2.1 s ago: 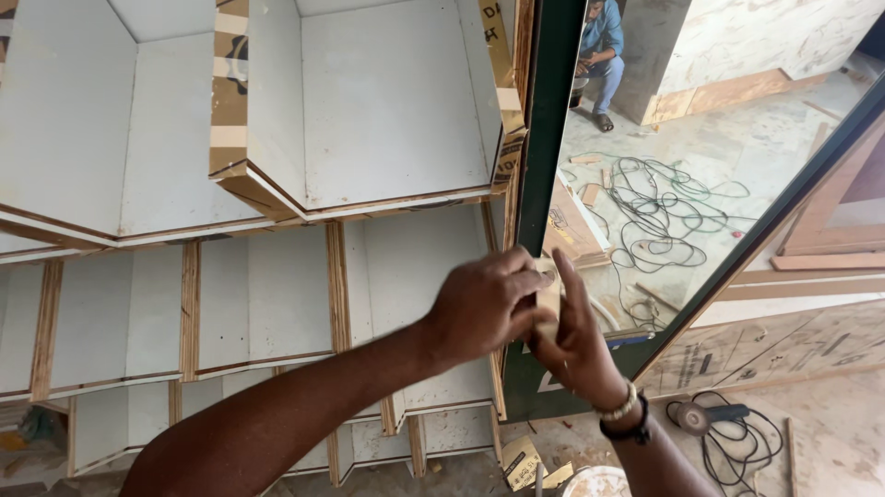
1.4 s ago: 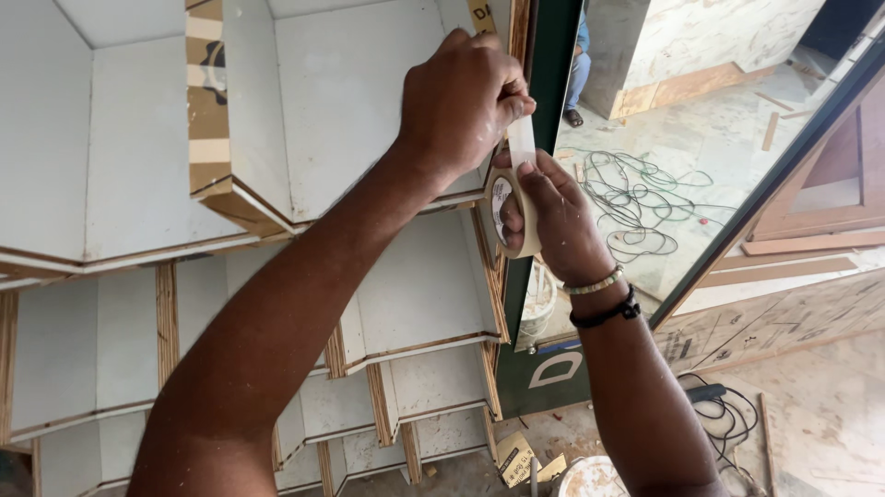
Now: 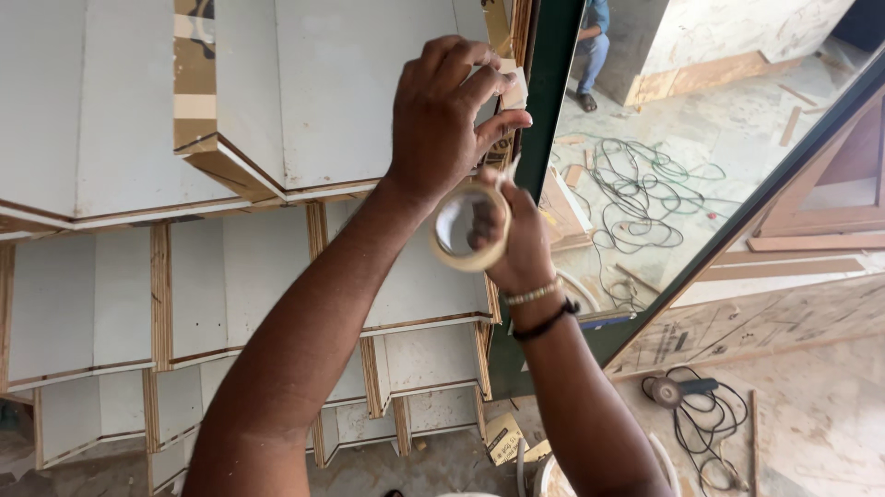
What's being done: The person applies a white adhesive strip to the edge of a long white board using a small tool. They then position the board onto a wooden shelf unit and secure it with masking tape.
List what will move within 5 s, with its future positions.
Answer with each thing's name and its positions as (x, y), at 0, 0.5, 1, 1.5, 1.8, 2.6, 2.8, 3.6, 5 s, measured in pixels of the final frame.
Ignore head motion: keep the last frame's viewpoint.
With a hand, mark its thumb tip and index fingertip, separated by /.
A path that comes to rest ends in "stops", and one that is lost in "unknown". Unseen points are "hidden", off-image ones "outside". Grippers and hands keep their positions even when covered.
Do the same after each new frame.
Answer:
roll of masking tape: (469, 226) (532, 153) (538, 185) (597, 361) (609, 393) (551, 436) (545, 451) (495, 374) (473, 381)
strip of masking tape: (512, 87) (518, 68) (519, 82) (516, 93) (521, 100) (532, 117) (532, 117) hidden hidden
left hand: (530, 126)/(505, 82) (518, 124)/(516, 61) (513, 129)/(527, 58) (494, 63)/(508, 62) (496, 56)/(488, 57) (514, 64)/(531, 67) (507, 101)/(508, 87) (456, 335)/(466, 314) (452, 372)/(461, 359)
right hand: (504, 184)/(485, 177) (532, 158)/(541, 63) (540, 193)/(525, 124) (600, 352)/(580, 320) (611, 382)/(600, 357) (554, 422)/(551, 391) (550, 443)/(548, 413) (475, 407)/(504, 332) (471, 377)/(472, 376)

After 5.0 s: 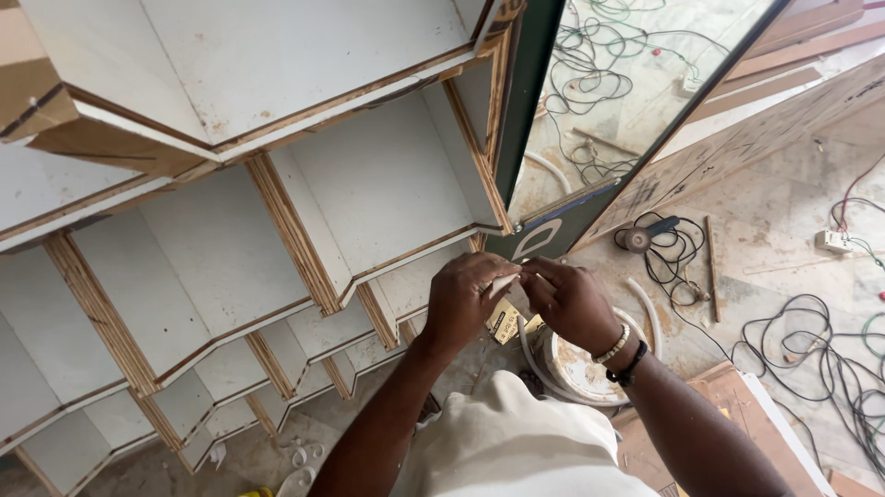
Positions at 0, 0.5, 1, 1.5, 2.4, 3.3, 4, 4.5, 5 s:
roll of masking tape: (532, 283) (521, 330) (530, 287) (524, 292) (524, 296) (522, 306) (501, 296) (507, 307) (616, 238)
crumpled scrap of masking tape: hidden (498, 310) (453, 316) (469, 309) (471, 309) (462, 336) hidden hidden hidden
left hand: (508, 282)/(515, 266) (497, 287)/(504, 281) (427, 288)/(451, 308) (459, 302)/(461, 297) (471, 309)/(467, 301) (454, 298)/(476, 309) (497, 299)/(488, 295) (498, 300)/(484, 291) (492, 155)/(484, 127)
right hand: (528, 280)/(524, 277) (529, 284)/(522, 299) (563, 266)/(537, 239) (554, 269)/(528, 246) (548, 276)/(522, 254) (545, 287)/(518, 265) (512, 308)/(506, 260) (518, 292)/(500, 287) (654, 223)/(631, 210)

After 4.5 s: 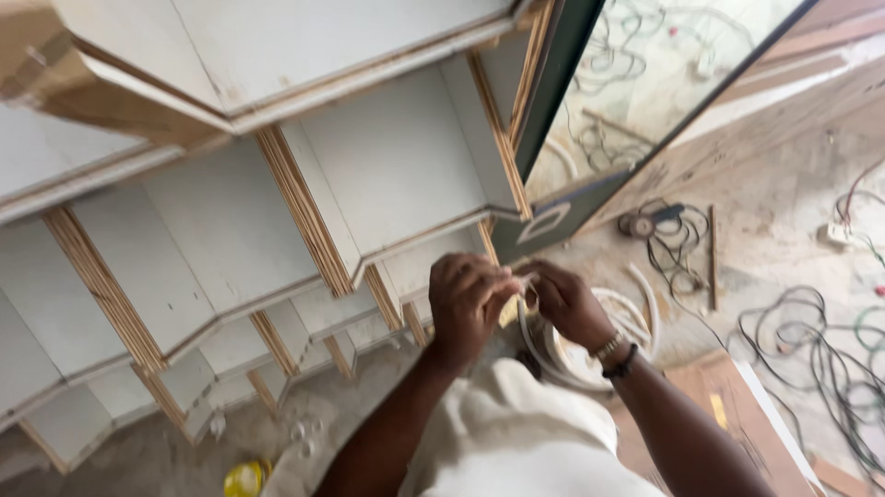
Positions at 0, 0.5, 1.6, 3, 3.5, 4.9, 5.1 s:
roll of masking tape: (530, 294) (640, 228) (597, 234) outside outside (683, 230) (650, 202)
strip of masking tape: hidden (584, 124) outside outside outside outside outside
left hand: (523, 286)/(509, 277) (546, 134)/(536, 105) outside outside outside (681, 168)/(662, 159) (672, 158)/(650, 149)
right hand: (539, 280)/(520, 274) (680, 214)/(658, 200) (619, 208)/(598, 204) outside outside (705, 251)/(706, 138) (644, 187)/(623, 138)

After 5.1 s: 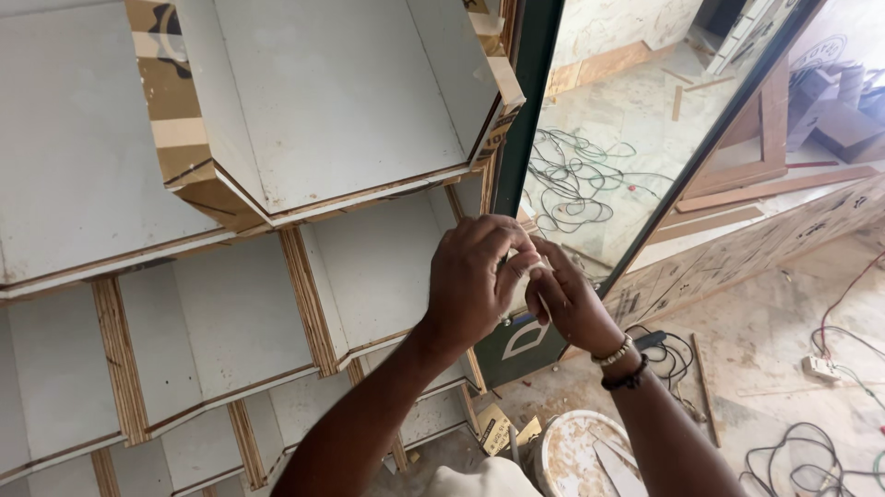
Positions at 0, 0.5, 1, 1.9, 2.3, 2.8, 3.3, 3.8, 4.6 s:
roll of masking tape: (536, 283) (566, 265) (574, 139) (557, 122) stops
strip of masking tape: hidden (571, 252) outside outside outside outside outside outside outside
left hand: (531, 245)/(518, 241) (589, 268)/(581, 259) outside outside outside outside (490, 1)/outside outside (506, 34)/outside
right hand: (536, 276)/(520, 245) (600, 216)/(571, 221) (527, 150)/(585, 77) (498, 137)/(546, 80) (496, 137)/(539, 77) (496, 138)/(543, 76) (497, 137)/(544, 82) (497, 132)/(546, 75) (497, 135)/(543, 84)

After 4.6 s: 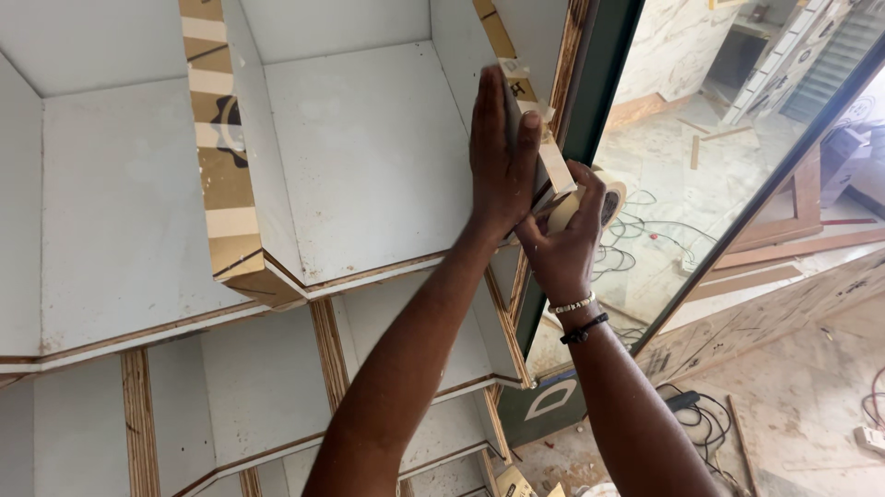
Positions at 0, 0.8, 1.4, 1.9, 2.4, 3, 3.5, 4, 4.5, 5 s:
roll of masking tape: (589, 202) (587, 196) (523, 403) (493, 411) (505, 404) (571, 215) (573, 224) stops
strip of masking tape: (512, 68) (502, 70) hidden hidden hidden hidden (489, 75) stops
strip of masking tape: hidden hidden hidden hidden (496, 382) (471, 66) (474, 44) (472, 43) (480, 44) hidden
left hand: (533, 120)/(490, 73) (535, 106)/(525, 72) (537, 419)/(521, 370) (474, 396)/(467, 388) (475, 384)/(467, 384) (460, 66)/(457, 69) (468, 39)/(454, 59) (465, 56)/(431, 88) (472, 44)/(478, 67) (483, 40)/(467, 53)
right hand: (522, 212)/(569, 165) (512, 206)/(561, 161) (510, 435)/(530, 360) (501, 413)/(493, 390) (529, 380)/(511, 399) (493, 212)/(561, 182) (498, 219)/(538, 212) (495, 224)/(535, 213) stops

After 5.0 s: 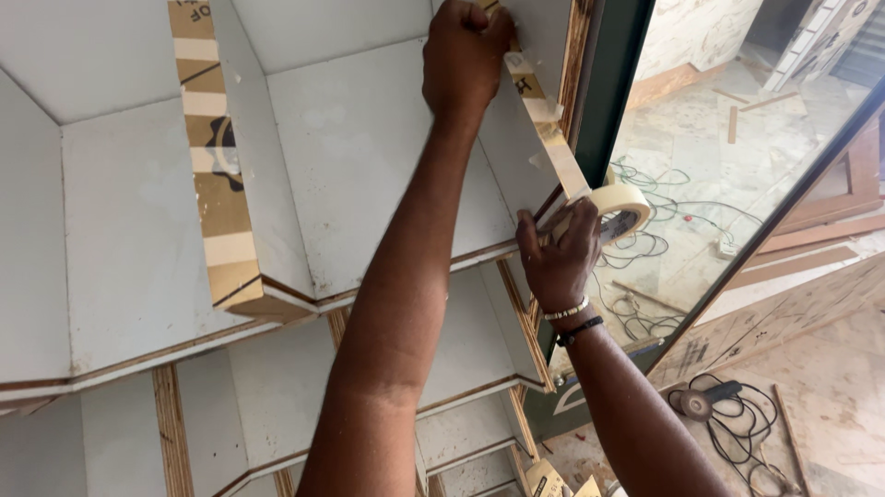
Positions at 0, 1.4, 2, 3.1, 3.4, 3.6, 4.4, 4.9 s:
roll of masking tape: (613, 217) (595, 207) (508, 376) (647, 326) (613, 232) (589, 160) (597, 173) (597, 172)
strip of masking tape: hidden hidden hidden (498, 393) (485, 179) (445, 11) outside outside
right hand: (523, 218)/(569, 201) (523, 218)/(576, 188) (503, 410)/(503, 322) (676, 301)/(659, 281) (557, 246)/(636, 175) (492, 191)/(597, 115) (509, 178)/(570, 150) (504, 180)/(565, 149)

